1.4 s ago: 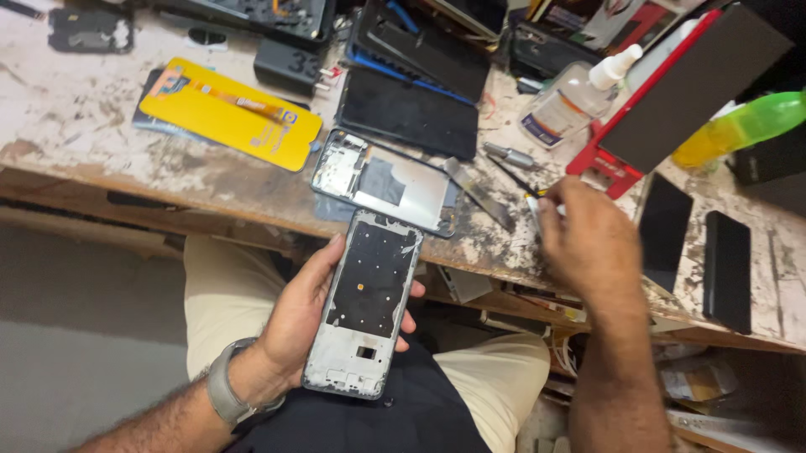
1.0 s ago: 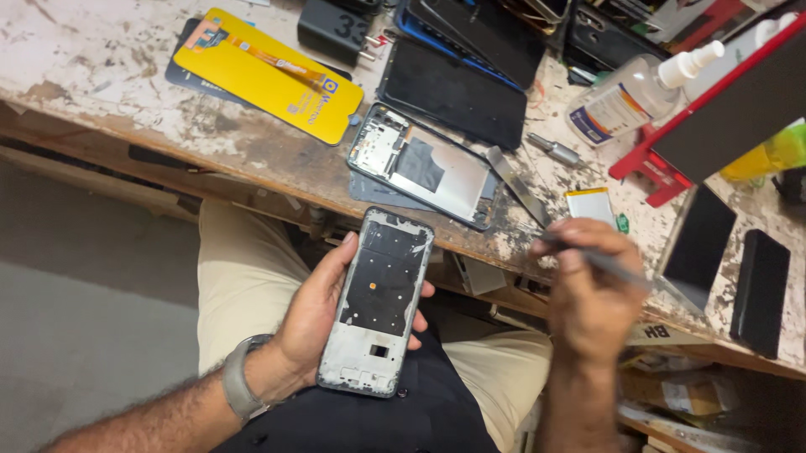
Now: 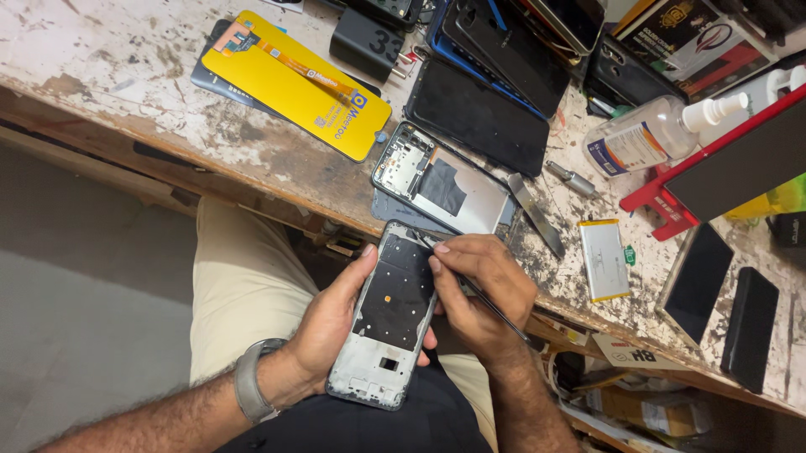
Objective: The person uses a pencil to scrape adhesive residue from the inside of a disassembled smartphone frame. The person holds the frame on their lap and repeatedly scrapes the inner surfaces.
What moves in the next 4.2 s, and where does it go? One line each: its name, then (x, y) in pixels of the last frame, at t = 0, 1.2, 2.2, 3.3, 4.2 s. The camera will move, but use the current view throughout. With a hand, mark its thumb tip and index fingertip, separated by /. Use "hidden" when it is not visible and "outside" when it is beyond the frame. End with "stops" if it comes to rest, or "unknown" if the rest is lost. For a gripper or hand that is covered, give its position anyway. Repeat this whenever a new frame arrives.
thin black pencil-like tool (tweezers): (476, 289) (469, 284) (483, 283) (471, 254) (482, 218)
right hand: (434, 259)/(443, 254) (422, 253)/(430, 248) (432, 255)/(438, 248) (417, 258)/(416, 245) (429, 230)/(443, 224)

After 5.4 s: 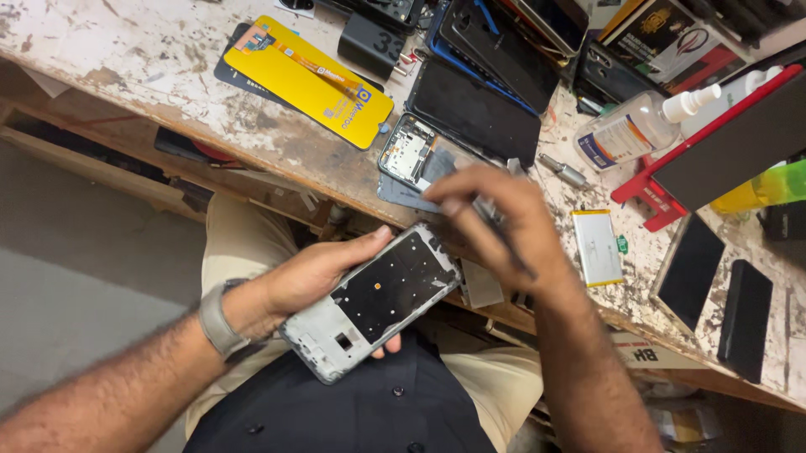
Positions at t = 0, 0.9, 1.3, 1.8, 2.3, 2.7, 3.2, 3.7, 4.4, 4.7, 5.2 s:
gray and black smartphone frame: (370, 303) (304, 219) stops
thin black pencil-like tool (tweezers): (494, 229) (484, 258) (458, 257) (463, 254) (447, 260) (455, 260) (456, 248) (447, 257) stops
left hand: (377, 231)/(415, 291) (344, 233)/(349, 219) (344, 225)/(345, 210) (344, 227)/(348, 211) (347, 230)/(348, 211) (343, 229)/(344, 211) (342, 229)/(342, 207) (341, 230)/(339, 207) (343, 231)/(340, 209) (344, 229)/(342, 211) (346, 230)/(345, 213)
right hand: (448, 203)/(439, 197) (459, 228)/(447, 200) (428, 247)/(434, 234) (426, 238)/(431, 224) (411, 240)/(411, 227) (421, 237)/(426, 231) (417, 223)/(420, 220) (412, 225)/(421, 227) (415, 227)/(424, 229) (409, 229)/(419, 228) (406, 226)/(416, 226)

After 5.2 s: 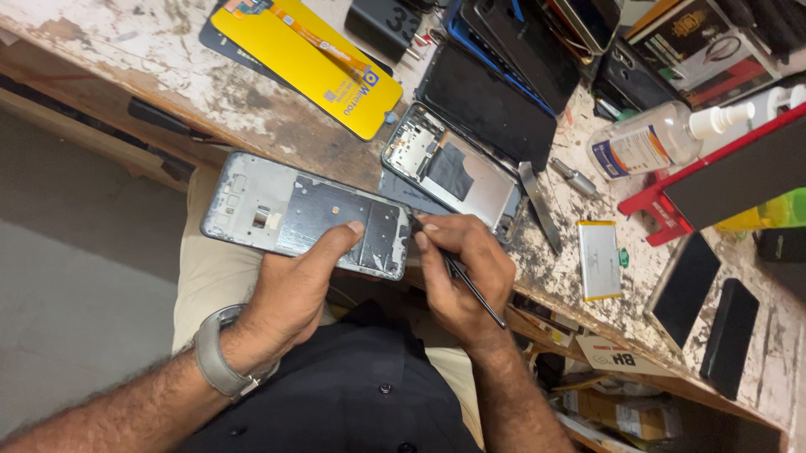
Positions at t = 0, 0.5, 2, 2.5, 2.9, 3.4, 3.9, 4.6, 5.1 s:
gray and black smartphone frame: (306, 216) (304, 216) (308, 214) (306, 214) (310, 214) (343, 222) (354, 210) (330, 208) (330, 226)
thin black pencil-like tool (tweezers): (458, 272) (459, 267) (472, 290) (467, 283) (482, 273) (484, 288) (468, 310) (513, 278) (487, 276)
left hand: (352, 233)/(352, 213) (349, 231)/(348, 208) (352, 230)/(353, 210) (352, 229)/(353, 210) (354, 232)/(357, 215) (391, 258)/(394, 243) (398, 247)/(402, 227) (375, 235)/(376, 214) (367, 244)/(368, 223)
right hand: (418, 236)/(430, 238) (423, 232)/(433, 231) (431, 247)/(420, 232) (427, 245)/(413, 230) (436, 246)/(449, 237) (464, 255)/(460, 241) (448, 262)/(454, 251) (476, 242)/(496, 229) (460, 255)/(463, 230)

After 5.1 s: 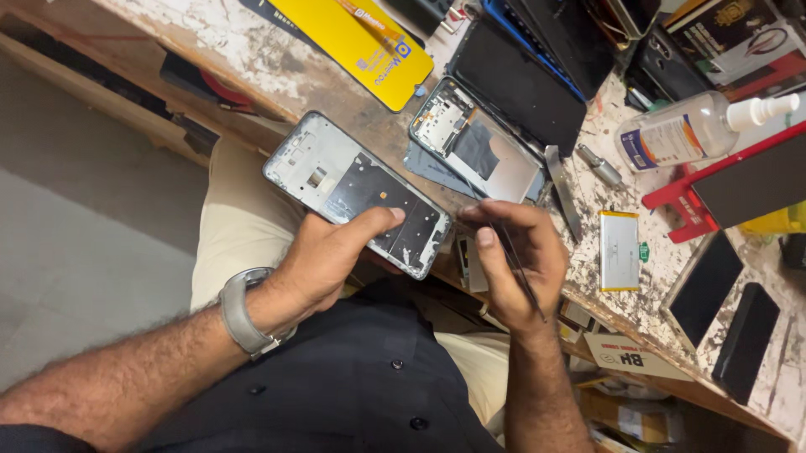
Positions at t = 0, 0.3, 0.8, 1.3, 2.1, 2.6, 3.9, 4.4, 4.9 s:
thin black pencil-like tool (tweezers): (511, 254) (495, 262) (493, 254) (480, 236) (486, 230) (455, 212) (415, 180) (427, 185) (398, 167)
right hand: (485, 232)/(491, 208) (464, 238)/(468, 223) (455, 226)/(458, 217) (450, 215)/(453, 209) (440, 202)/(439, 191) (426, 199)/(425, 185) (384, 171)/(384, 153) (388, 164)/(383, 149) (366, 156)/(357, 135)

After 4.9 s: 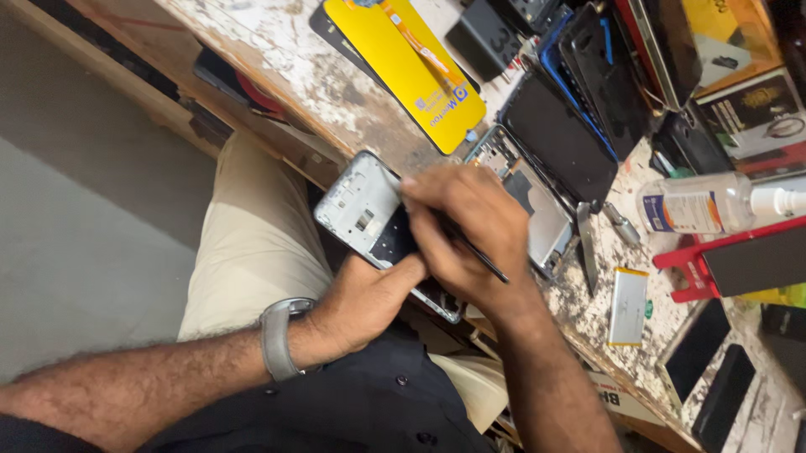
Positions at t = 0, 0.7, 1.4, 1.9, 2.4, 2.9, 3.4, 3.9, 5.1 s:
gray and black smartphone frame: (393, 235) (393, 239) (391, 241) (389, 242) (388, 238) (429, 302) (432, 314) (428, 313) (399, 301)
thin black pencil-like tool (tweezers): (452, 228) (447, 228) (435, 216) (431, 227) (441, 233) (576, 269) (554, 284) (552, 287) (516, 312)
left hand: (423, 263)/(431, 248) (423, 262)/(431, 245) (428, 259)/(435, 230) (427, 255)/(432, 227) (424, 256)/(431, 230) (428, 338)/(464, 293) (428, 341)/(462, 336) (442, 289)/(451, 306) (396, 221)/(454, 289)
right hand: (419, 209)/(418, 192) (414, 209)/(415, 191) (399, 207)/(394, 194) (396, 209)/(391, 197) (397, 224)/(395, 210) (537, 248)/(548, 231) (506, 274)/(520, 251) (513, 258)/(531, 256) (481, 279)/(495, 276)

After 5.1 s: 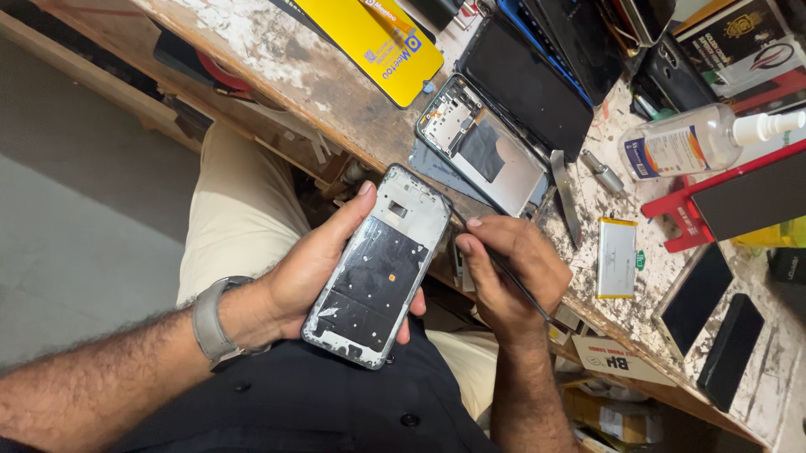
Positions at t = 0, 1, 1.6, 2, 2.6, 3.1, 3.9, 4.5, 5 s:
gray and black smartphone frame: (378, 267) (382, 257) (377, 260) (377, 260) (592, 430) (457, 292) (445, 325) (420, 333) (423, 332)
thin black pencil-like tool (tweezers): (500, 266) (468, 246) (480, 249) (467, 217) (686, 310) (640, 281) (588, 264) (512, 286) (529, 307)
left hand: (364, 185)/(433, 249) (364, 182)/(426, 250) (362, 185)/(421, 252) (358, 181)/(421, 247) outside/(556, 347) (442, 199)/(502, 300) (467, 223)/(485, 344) (468, 249)/(452, 355) (483, 256)/(448, 355)
right hand: (462, 236)/(475, 231) (445, 220)/(460, 222) (441, 205)/(456, 210) (426, 200)/(437, 202) (696, 291)/(702, 288) (604, 266)/(597, 261) (545, 271)/(565, 258) (512, 321)/(511, 314) (521, 329)/(530, 321)

